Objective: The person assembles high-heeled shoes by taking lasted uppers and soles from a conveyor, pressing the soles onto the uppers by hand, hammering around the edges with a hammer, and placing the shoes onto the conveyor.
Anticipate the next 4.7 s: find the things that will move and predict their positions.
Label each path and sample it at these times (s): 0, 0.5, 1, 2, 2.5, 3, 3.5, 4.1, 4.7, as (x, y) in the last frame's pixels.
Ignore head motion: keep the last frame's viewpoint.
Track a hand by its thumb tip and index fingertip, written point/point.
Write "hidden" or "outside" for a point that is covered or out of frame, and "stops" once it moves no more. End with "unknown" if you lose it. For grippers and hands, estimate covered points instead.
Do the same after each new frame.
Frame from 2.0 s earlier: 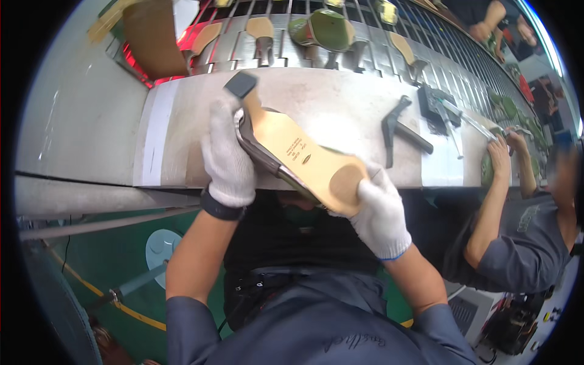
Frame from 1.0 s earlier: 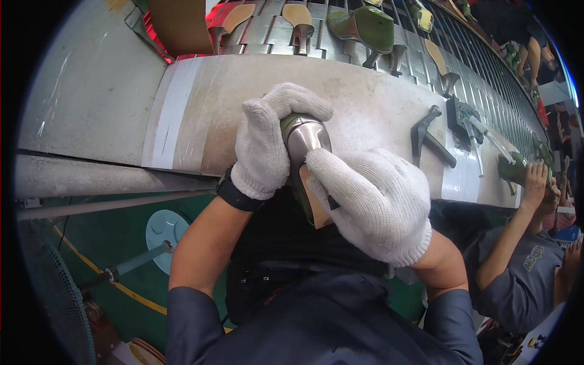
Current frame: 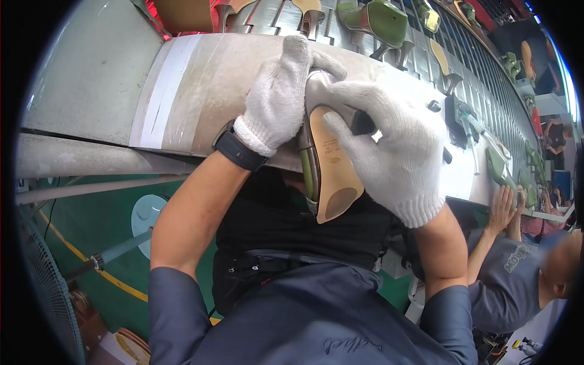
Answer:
high-heeled sandal on green last: (328, 151) (334, 144) (338, 136) (336, 145) (320, 131) (321, 132) (323, 126) (334, 190) (314, 250)
left hand: (290, 31)/(341, 73) (339, 54)/(353, 73) (347, 51)/(357, 63) (356, 66)/(363, 67) (308, 159)/(282, 96) (314, 162)/(308, 122) (317, 112)/(323, 83) (333, 168)/(338, 153) (315, 242)/(309, 228)
right hand: (329, 120)/(332, 89) (344, 119)/(352, 100) (331, 130)/(343, 95) (337, 120)/(332, 99) (338, 144)/(344, 93) (337, 148)/(345, 89) (332, 154)/(341, 146) (343, 258)/(353, 237) (362, 316)/(355, 316)

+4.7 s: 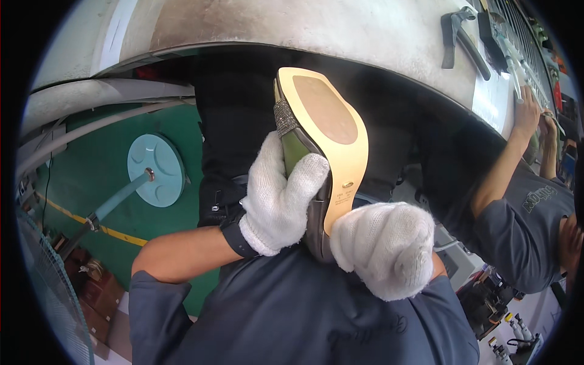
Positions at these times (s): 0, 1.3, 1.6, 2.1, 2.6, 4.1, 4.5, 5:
high-heeled sandal on green last: (321, 164) (343, 170) (346, 171) (347, 173) (360, 166) (353, 8) (366, 6) (360, 7)
black cobbler's hammer: (458, 38) (458, 38) (458, 38) (458, 38) (458, 38) (458, 38) (451, 40) outside
left hand: (323, 153)/(313, 137) (342, 174)/(330, 134) (356, 187)/(332, 131) (351, 178)/(335, 132) (369, 183)/(351, 128) (343, 24)/outside (364, 25)/outside (342, 38)/outside
right hand: (396, 269)/(382, 266) (343, 207)/(331, 196) (341, 211)/(335, 204) (337, 219)/(328, 193) (341, 237)/(327, 178) (424, 18)/outside (457, 35)/(454, 12) outside

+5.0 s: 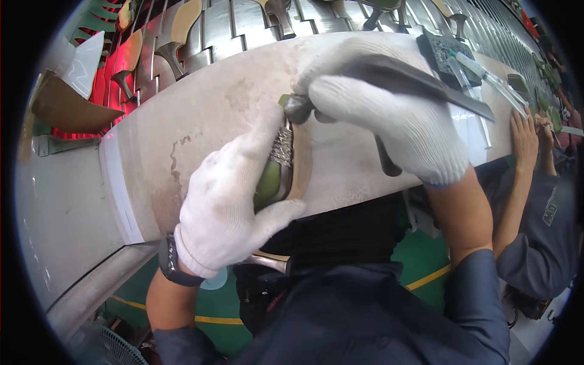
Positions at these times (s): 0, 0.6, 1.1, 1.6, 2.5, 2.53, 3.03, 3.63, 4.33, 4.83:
high-heeled sandal on green last: (276, 178) (274, 171) (281, 171) (282, 172) (261, 181) (262, 180) (260, 179) (260, 173) (272, 165) (277, 163)
black cobbler's hammer: (388, 82) (360, 84) (373, 152) (351, 218) (309, 260) (310, 261) (301, 269) (326, 258) (369, 171) (369, 126)
left hand: (280, 206)/(269, 108) (277, 210)/(264, 113) (289, 197)/(275, 103) (286, 192)/(270, 108) (256, 187)/(251, 135) (256, 187)/(251, 135) (244, 178)/(243, 138) (250, 185)/(241, 141) (301, 190)/(255, 110) (298, 169)/(270, 119)
right hand: (313, 95)/(302, 87) (310, 105)/(295, 95) (326, 166)/(314, 146) (311, 215)/(297, 184) (279, 248)/(266, 223) (279, 249)/(266, 222) (268, 256)/(251, 237) (284, 253)/(270, 224) (337, 175)/(325, 141) (304, 145)/(296, 133)

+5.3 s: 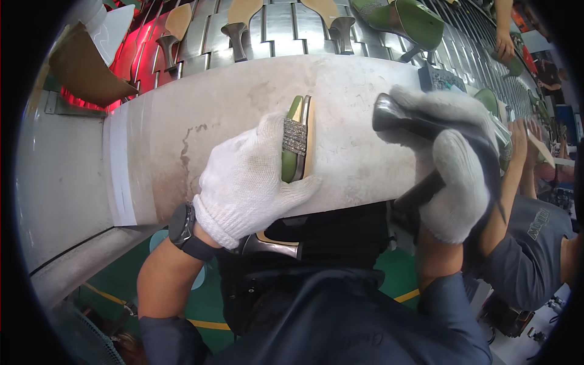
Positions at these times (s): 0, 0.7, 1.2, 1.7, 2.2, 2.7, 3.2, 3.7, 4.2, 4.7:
high-heeled sandal on green last: (292, 164) (210, 162) (263, 278) (216, 226) (213, 195) (209, 185) (211, 179) (198, 169) (190, 166) (191, 161)
black cobbler's hammer: (438, 141) (373, 118) (445, 345) (346, 249) (340, 203) (321, 244) (319, 242) (307, 131) (260, 93) (253, 86)
left hand: (307, 173)/(283, 117) (266, 180)/(202, 48) (320, 240)/(316, 182) (292, 235)/(233, 194) (277, 214)/(224, 187) (252, 203)/(238, 188) (253, 204)/(240, 192) (262, 210)/(244, 210) (269, 220)/(249, 212) (266, 214)/(249, 209)
right hand: (433, 129)/(413, 98) (344, 97)/(333, 93) outside/(375, 318) (310, 257)/(297, 229) (308, 204)/(287, 182) (282, 247)/(262, 228) (287, 253)/(279, 218) (273, 166)/(276, 149) (226, 141)/(240, 136) (224, 122)/(232, 126)

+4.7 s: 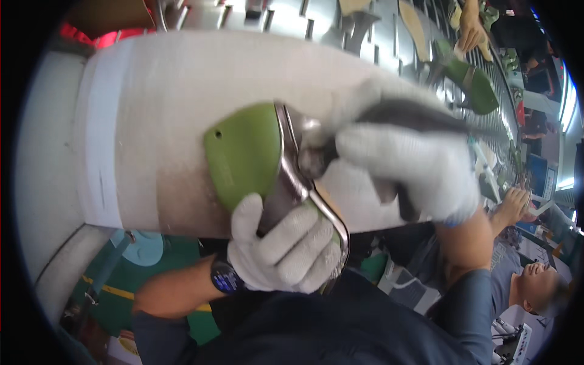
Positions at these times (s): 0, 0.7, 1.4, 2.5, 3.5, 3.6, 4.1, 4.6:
high-heeled sandal on green last: (278, 182) (275, 208) (323, 245) (420, 34) (423, 39) stops
black cobbler's hammer: (397, 119) (411, 165) (389, 197) (391, 192) (391, 192) (391, 192) (383, 161) (397, 187)
left hand: (327, 239)/(330, 243) (309, 228)/(324, 237) (328, 247)/(312, 219) (292, 193)/(286, 169) (282, 172)/(268, 154) (280, 172)/(265, 154) (276, 180)/(267, 160) (258, 195)/(256, 169)
right hand: (351, 146)/(338, 144) (347, 177)/(329, 166) (376, 183)/(377, 159) (409, 33)/(418, 32) unknown

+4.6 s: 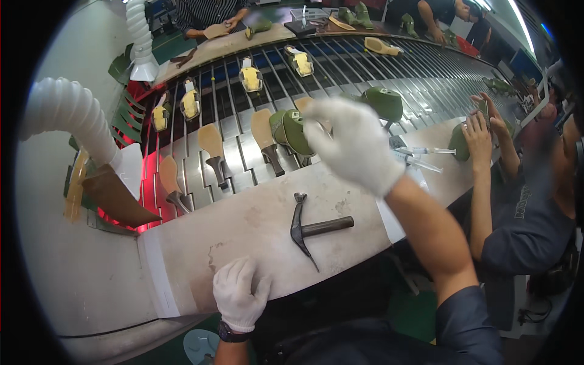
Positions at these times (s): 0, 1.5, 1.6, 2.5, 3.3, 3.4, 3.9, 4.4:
lasted upper with yellow glued bottom: (301, 62) (215, 277) (215, 277) (224, 279) (220, 300) (214, 297) (191, 264) (192, 265)
tan sole with metallic heel: (306, 106) (306, 106) (306, 106) (331, 86) (249, 212) (253, 215) (242, 218) (261, 236)
left hand: (265, 275)/(253, 260) (257, 286)/(214, 268) (258, 285)/(219, 266) (251, 287)/(213, 266) (262, 306)/(263, 280) (253, 302)/(250, 274) (162, 284)/(160, 225) (144, 273)/(143, 230)
right hand: (311, 119)/(310, 118) (254, 278)/(225, 266) (258, 289)/(228, 275) (346, 98)/(346, 97) (268, 220)/(261, 208) (274, 226)/(268, 214) (251, 220)/(251, 230) (294, 268)/(293, 251)

